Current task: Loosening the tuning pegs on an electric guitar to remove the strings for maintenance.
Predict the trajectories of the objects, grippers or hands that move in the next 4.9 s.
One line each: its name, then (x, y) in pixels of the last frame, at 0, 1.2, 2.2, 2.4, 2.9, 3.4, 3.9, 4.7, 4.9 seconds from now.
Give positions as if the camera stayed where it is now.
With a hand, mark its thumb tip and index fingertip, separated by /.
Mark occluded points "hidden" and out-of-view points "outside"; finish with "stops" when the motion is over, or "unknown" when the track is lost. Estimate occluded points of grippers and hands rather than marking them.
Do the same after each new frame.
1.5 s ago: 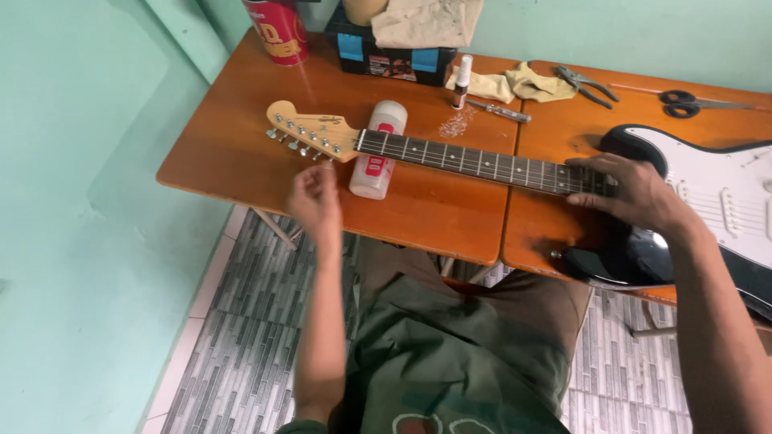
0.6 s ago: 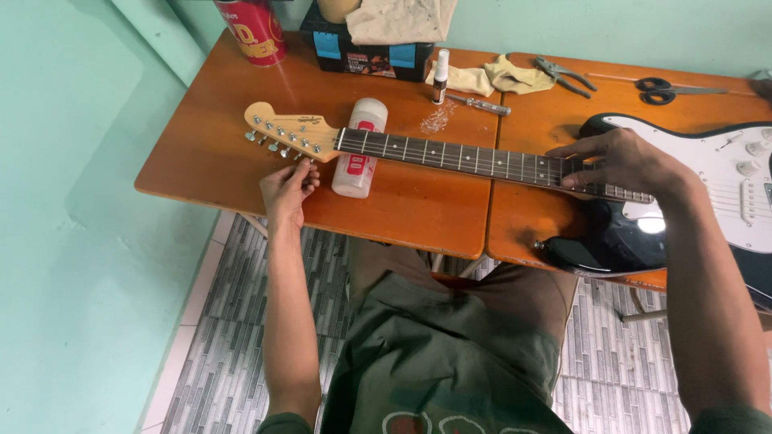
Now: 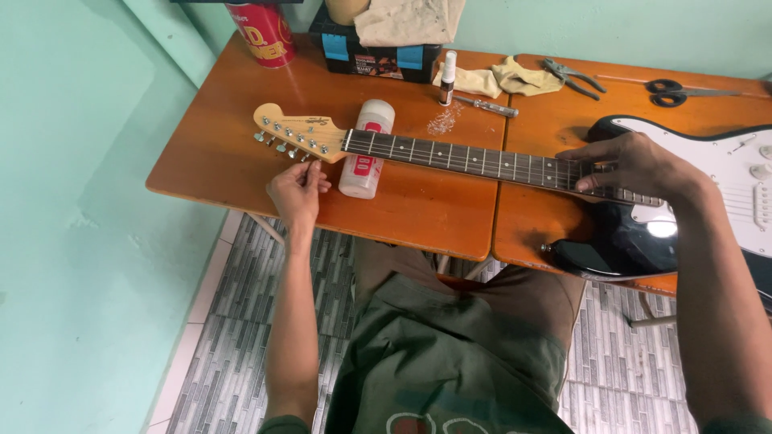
left hand: (319, 164)/(320, 164) (314, 161)/(320, 170) (312, 179)/(304, 170) (314, 176)/(304, 166) (306, 170)/(321, 177) (317, 172)/(327, 175) (305, 180)/(305, 180) (309, 170)/(320, 173) (311, 166)/(322, 173)
right hand: (580, 191)/(562, 159) (580, 191)/(580, 160) stops

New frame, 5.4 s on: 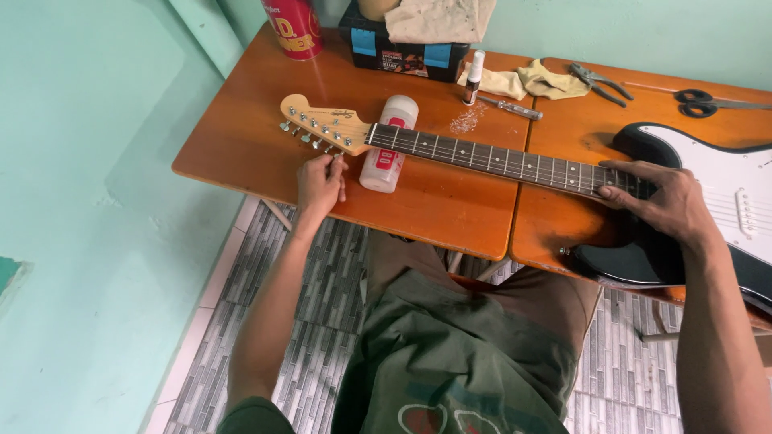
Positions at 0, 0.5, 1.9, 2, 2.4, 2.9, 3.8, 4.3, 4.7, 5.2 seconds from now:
left hand: (342, 161)/(349, 169) (325, 167)/(327, 181) (342, 162)/(340, 162) (342, 164)/(340, 165) (341, 164)/(338, 161) (334, 166)/(335, 166) (340, 161)/(338, 161) (339, 168)/(339, 163) (340, 158)/(339, 159) (340, 157)/(339, 157)
right hand: (606, 193)/(611, 164) (604, 192)/(609, 165) (604, 192)/(609, 164) (604, 192)/(609, 164) (604, 193)/(610, 164) (604, 192)/(609, 164) (603, 192)/(608, 165) (604, 192)/(611, 163) (605, 197)/(608, 170) (607, 201)/(606, 193)

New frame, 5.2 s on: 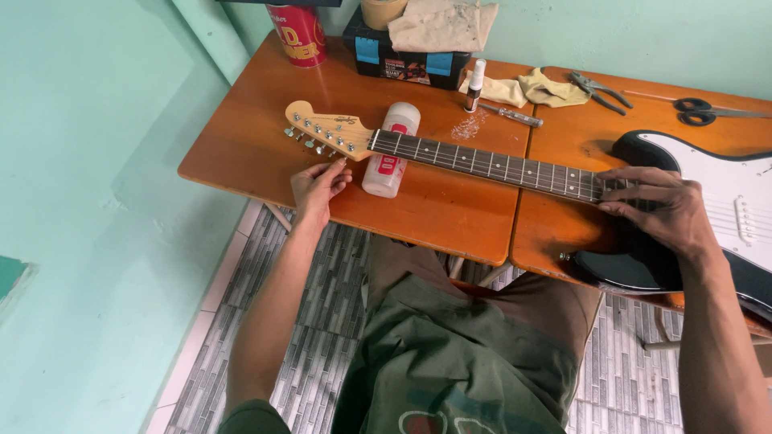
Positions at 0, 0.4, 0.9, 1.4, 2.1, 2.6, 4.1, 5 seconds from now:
right hand: (608, 208)/(607, 200) (606, 204)/(612, 204) (607, 196)/(612, 195) (608, 194)/(617, 184) (599, 200)/(608, 193) (606, 196)/(611, 195) (526, 191)/(519, 182) (528, 190)/(521, 184)

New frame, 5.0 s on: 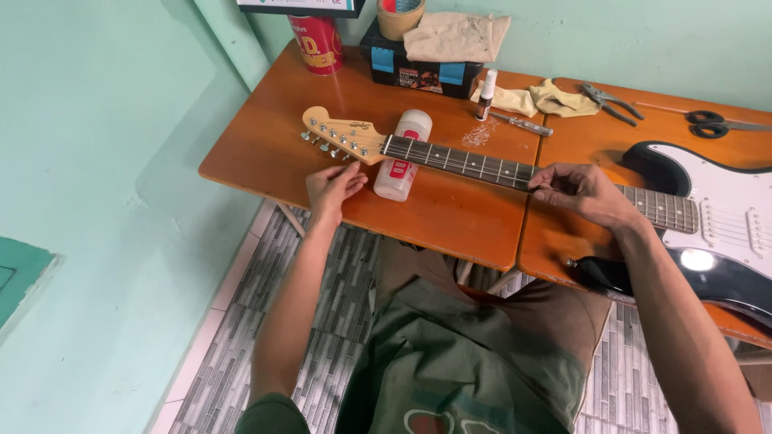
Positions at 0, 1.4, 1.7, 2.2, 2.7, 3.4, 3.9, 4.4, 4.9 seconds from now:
left hand: (360, 164)/(359, 165) (356, 168)/(355, 166) (358, 166)/(354, 167) (359, 172)/(355, 169) (357, 174)/(355, 169) (360, 164)/(355, 166) (351, 179)/(356, 165) (355, 166)/(354, 166) (361, 171)/(358, 171)
right hand: (537, 196)/(530, 190) (537, 195)/(533, 190) (532, 199)/(532, 192) (533, 205)/(543, 201) stops

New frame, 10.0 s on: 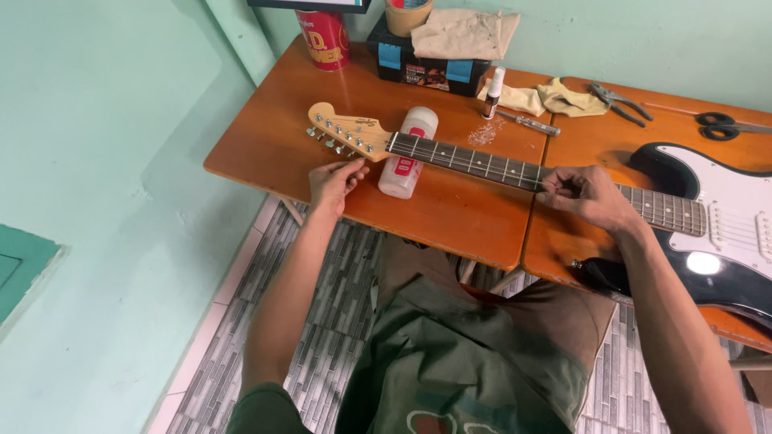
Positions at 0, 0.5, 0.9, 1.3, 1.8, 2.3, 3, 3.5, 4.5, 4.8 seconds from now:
right hand: (542, 198)/(562, 201) (544, 201)/(558, 204) (543, 203)/(547, 202) (540, 203)/(550, 202) (542, 204)/(550, 203) (541, 202)/(549, 202) (541, 199)/(557, 203) (541, 199)/(556, 202) (539, 190)/(581, 201) (539, 190)/(582, 200)

